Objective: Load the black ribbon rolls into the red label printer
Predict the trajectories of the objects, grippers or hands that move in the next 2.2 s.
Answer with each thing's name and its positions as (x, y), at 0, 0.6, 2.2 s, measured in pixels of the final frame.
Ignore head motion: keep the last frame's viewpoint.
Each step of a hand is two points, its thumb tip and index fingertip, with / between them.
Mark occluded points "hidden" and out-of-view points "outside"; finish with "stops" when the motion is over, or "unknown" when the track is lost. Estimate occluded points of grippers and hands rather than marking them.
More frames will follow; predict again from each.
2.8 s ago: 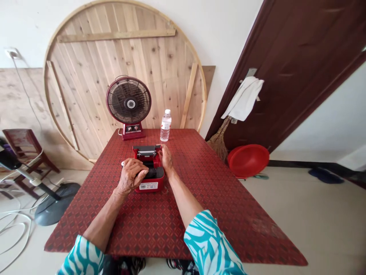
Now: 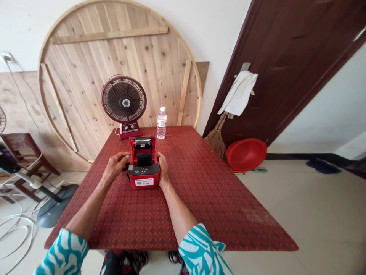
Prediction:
black ribbon roll: (144, 159) (147, 157) (121, 169)
left hand: (132, 157)/(132, 156) (142, 162)/(145, 164) (123, 163)/(125, 158)

